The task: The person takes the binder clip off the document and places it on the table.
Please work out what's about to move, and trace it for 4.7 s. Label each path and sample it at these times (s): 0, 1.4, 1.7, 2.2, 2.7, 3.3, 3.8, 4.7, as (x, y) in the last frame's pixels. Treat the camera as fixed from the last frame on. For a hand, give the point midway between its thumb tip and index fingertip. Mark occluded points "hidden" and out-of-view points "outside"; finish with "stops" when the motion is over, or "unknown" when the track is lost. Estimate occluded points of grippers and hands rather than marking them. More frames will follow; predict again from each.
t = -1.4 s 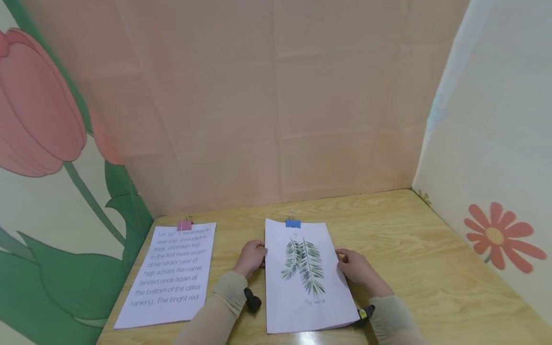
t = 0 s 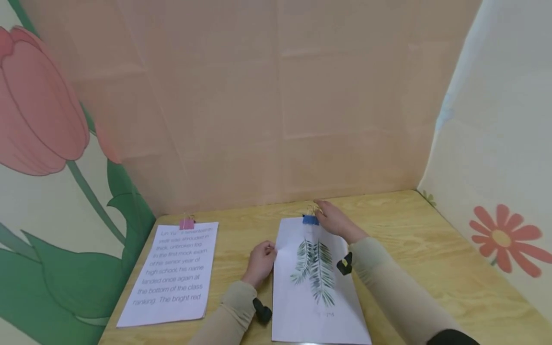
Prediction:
paper stack with green leaf illustration: (315, 275) (316, 278) (315, 277) (315, 277) (317, 277) (321, 276) (324, 276) (332, 273)
blue binder clip: (310, 219) (317, 226) (316, 226) (315, 224) (322, 210) (355, 225) (371, 234) (381, 243)
left hand: (287, 251) (287, 251) (288, 252) (288, 252) (287, 253) (290, 253) (294, 254) (303, 250)
right hand: (326, 205) (330, 220) (329, 221) (329, 219) (340, 208) (370, 220) (386, 228) (396, 236)

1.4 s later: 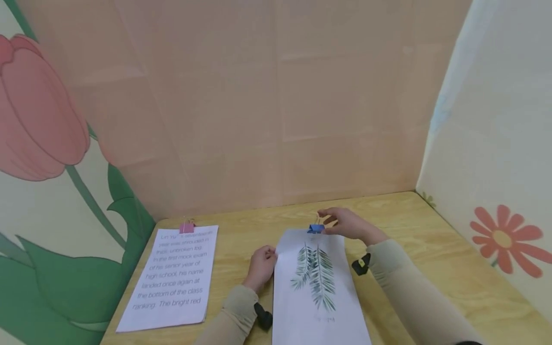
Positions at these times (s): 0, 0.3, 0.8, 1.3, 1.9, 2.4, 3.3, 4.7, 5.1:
paper stack with green leaf illustration: (317, 281) (316, 280) (316, 279) (317, 279) (321, 278) (324, 279) (333, 275) stops
blue binder clip: (317, 228) (316, 228) (315, 226) (322, 212) (355, 226) (372, 236) (381, 245) (381, 254) (380, 253)
left hand: (288, 254) (288, 254) (288, 255) (288, 255) (290, 255) (294, 256) (303, 252) (307, 251) (303, 246)
right hand: (330, 222) (329, 223) (329, 221) (340, 210) (370, 221) (387, 230) (396, 238) stops

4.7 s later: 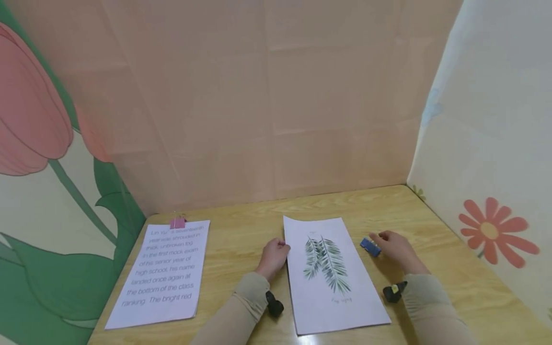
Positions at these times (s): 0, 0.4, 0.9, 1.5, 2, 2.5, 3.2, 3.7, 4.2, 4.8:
left hand: (299, 246) (295, 241) (291, 239) (284, 240) (267, 240) (260, 244) (247, 248) (239, 250) (230, 252) (215, 253)
right hand: (388, 236) (387, 235) (391, 231) (361, 219) (328, 232) (312, 235) (292, 243) (282, 246) (272, 251) (261, 252)

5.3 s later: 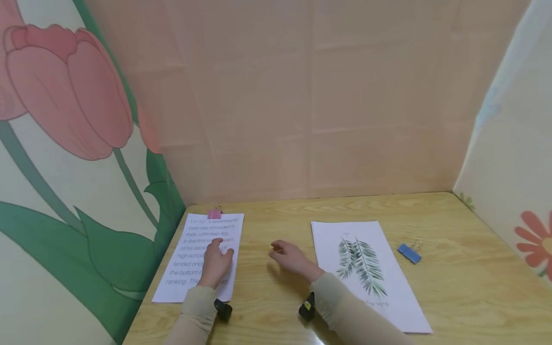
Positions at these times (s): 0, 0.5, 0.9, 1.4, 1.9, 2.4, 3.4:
left hand: (236, 244) (225, 244) (217, 244) (214, 246) (209, 245) (199, 251) (197, 250)
right hand: (280, 249) (271, 251) (271, 255) (265, 257) (264, 259) (262, 258) (261, 262)

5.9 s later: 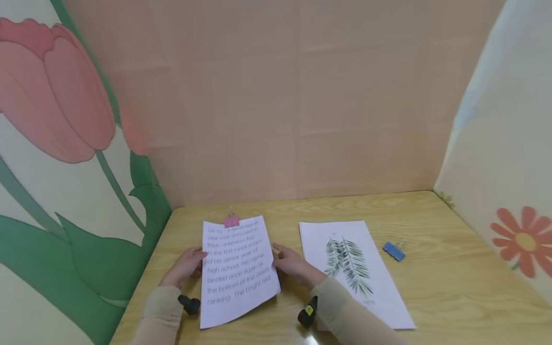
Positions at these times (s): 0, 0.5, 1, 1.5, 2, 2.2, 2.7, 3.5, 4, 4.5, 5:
paper stack with printed text: (239, 269) (245, 272) (251, 273) (255, 278) (258, 281) (259, 281) (257, 283) (258, 285) stops
pink binder clip: (232, 221) (238, 223) (242, 224) (247, 226) (253, 228) (255, 228) (253, 227) (262, 228) (267, 228) stops
left hand: (214, 250) (221, 248) (225, 247) (228, 245) (233, 245) (234, 247) (232, 249) (238, 248) (240, 248) stops
right hand: (279, 254) (288, 260) (296, 262) (300, 270) (304, 273) (302, 269) (295, 258) (291, 239) (286, 225) (283, 221) (277, 231)

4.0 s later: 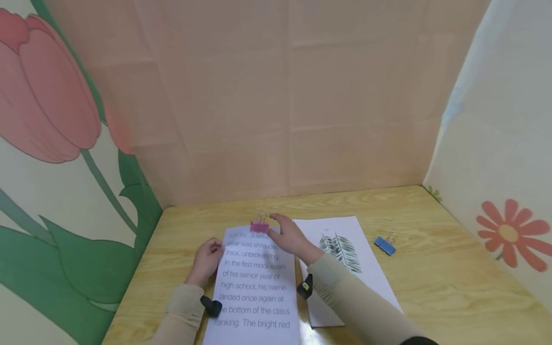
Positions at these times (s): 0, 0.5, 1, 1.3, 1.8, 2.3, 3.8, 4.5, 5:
pink binder clip: (260, 226) (262, 227) (261, 230) (262, 230) (264, 233) (265, 233) (281, 221) (296, 228) (307, 229)
right hand: (279, 223) (275, 219) (270, 229) (275, 221) (274, 225) (274, 228) (297, 214) (313, 218) (323, 220)

